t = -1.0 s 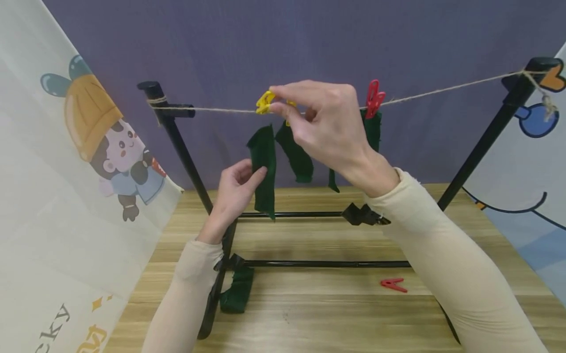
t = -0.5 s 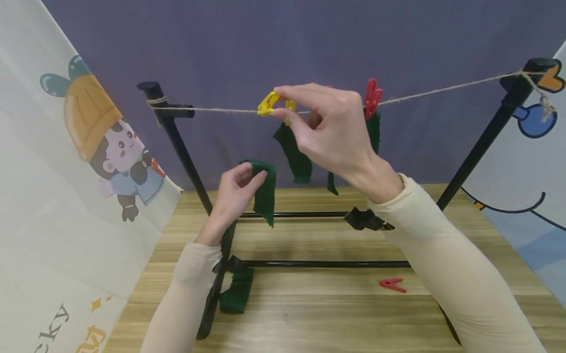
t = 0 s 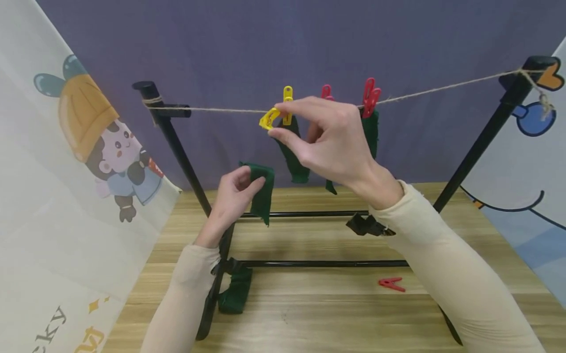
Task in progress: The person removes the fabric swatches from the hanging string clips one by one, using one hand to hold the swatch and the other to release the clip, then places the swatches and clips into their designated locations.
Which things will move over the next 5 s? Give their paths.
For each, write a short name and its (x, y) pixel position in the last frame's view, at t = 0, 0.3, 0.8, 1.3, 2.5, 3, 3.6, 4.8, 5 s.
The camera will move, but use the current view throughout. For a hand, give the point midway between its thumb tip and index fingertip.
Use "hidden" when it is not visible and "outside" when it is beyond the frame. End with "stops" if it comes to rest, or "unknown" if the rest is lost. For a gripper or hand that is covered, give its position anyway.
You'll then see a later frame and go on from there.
green fabric swatch: (263, 190) (263, 191) (263, 195) (261, 199) (260, 208) (260, 212) (259, 217) (256, 227) (254, 228)
yellow clothespin: (269, 119) (270, 125) (275, 133) (281, 146) (296, 162) (302, 173) (309, 184) (322, 196) (324, 199)
left hand: (266, 179) (267, 181) (267, 186) (265, 192) (264, 201) (260, 206) (258, 205) (256, 215) (255, 216)
right hand: (274, 121) (276, 128) (282, 138) (289, 150) (307, 169) (313, 179) (320, 191) (335, 202) (336, 205)

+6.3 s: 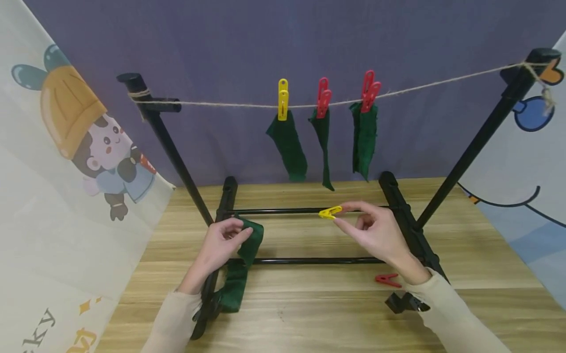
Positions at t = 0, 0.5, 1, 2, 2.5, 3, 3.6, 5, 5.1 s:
green fabric swatch: (250, 241) (249, 248) (249, 260) (250, 283) (251, 284) (251, 286) (255, 290) (256, 299) (256, 299)
yellow clothespin: (330, 213) (333, 218) (338, 222) (345, 242) (351, 257) (356, 261) (357, 264) (372, 275) (372, 275)
left hand: (251, 231) (250, 240) (251, 251) (249, 276) (245, 284) (248, 283) (255, 282) (248, 269) (250, 265)
right hand: (342, 218) (346, 223) (349, 225) (357, 246) (362, 259) (365, 264) (368, 266) (391, 259) (390, 254)

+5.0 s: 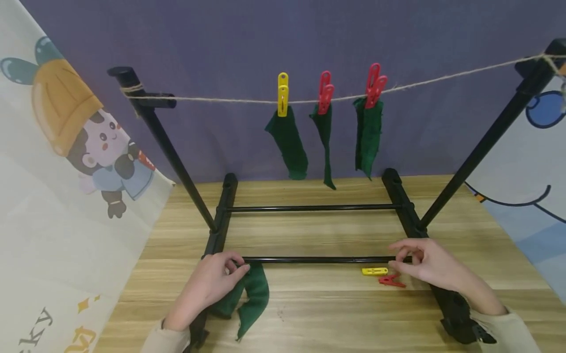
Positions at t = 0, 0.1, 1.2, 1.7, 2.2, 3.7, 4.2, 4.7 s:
left hand: (248, 269) (249, 265) (259, 241) (263, 235) (266, 231) (276, 191) (279, 172) (282, 154)
right hand: (394, 260) (393, 255) (387, 226) (383, 220) (380, 211) (331, 152) (310, 125) (287, 99)

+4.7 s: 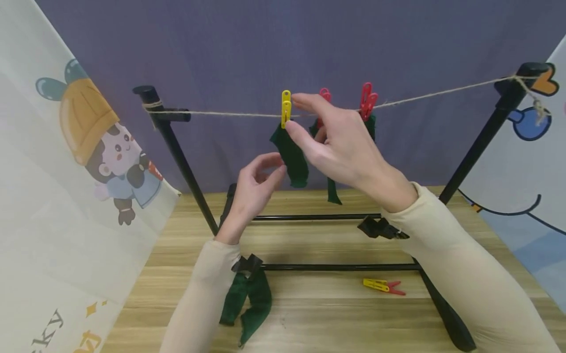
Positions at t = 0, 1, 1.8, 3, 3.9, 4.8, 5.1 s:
green fabric swatch: (291, 155) (291, 155) (281, 152) (280, 169) (277, 190) (278, 208) (279, 213)
yellow clothespin: (286, 109) (283, 112) (289, 112) (295, 106) (303, 137) (312, 164) (316, 170)
left hand: (285, 163) (285, 159) (284, 152) (281, 157) (276, 179) (275, 197) (276, 203)
right hand: (290, 113) (280, 113) (294, 108) (305, 100) (313, 134) (323, 161) (327, 167)

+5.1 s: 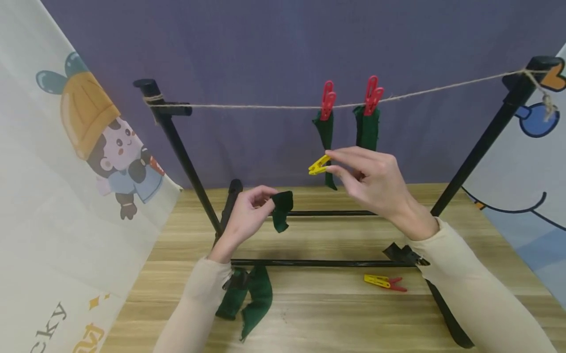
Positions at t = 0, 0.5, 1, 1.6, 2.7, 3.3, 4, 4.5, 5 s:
green fabric swatch: (281, 209) (280, 216) (277, 218) (274, 224) (276, 238) (277, 244) (281, 258) (280, 266) (281, 273)
yellow clothespin: (318, 166) (321, 172) (322, 178) (330, 189) (334, 203) (337, 213) (340, 225) (342, 232) (345, 242)
left hand: (277, 199) (277, 206) (274, 207) (271, 215) (271, 227) (271, 236) (276, 250) (276, 257) (277, 265)
right hand: (330, 163) (333, 170) (334, 178) (339, 192) (344, 209) (348, 218) (351, 229) (354, 236) (357, 246)

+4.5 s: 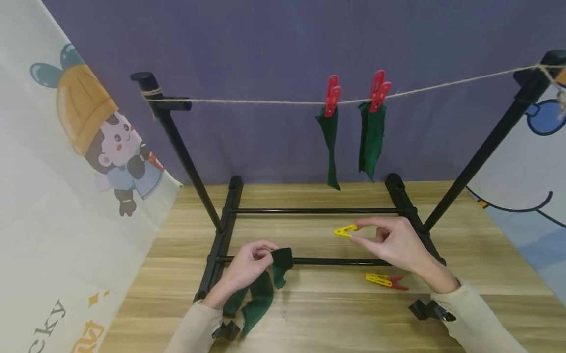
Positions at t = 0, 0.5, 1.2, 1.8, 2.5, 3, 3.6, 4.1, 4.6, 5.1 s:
green fabric swatch: (281, 265) (282, 272) (284, 282) (278, 284) (276, 283) stops
yellow clothespin: (345, 231) (348, 242) (351, 254) (356, 263) (363, 270) (366, 274) (360, 291) stops
left hand: (277, 256) (278, 264) (281, 272) (279, 276) (274, 272) (270, 266) (272, 257) (279, 249) (282, 243) (284, 241)
right hand: (357, 235) (359, 245) (361, 256) (366, 265) (373, 272) (378, 276) (385, 261) (385, 235) (381, 222) (381, 216)

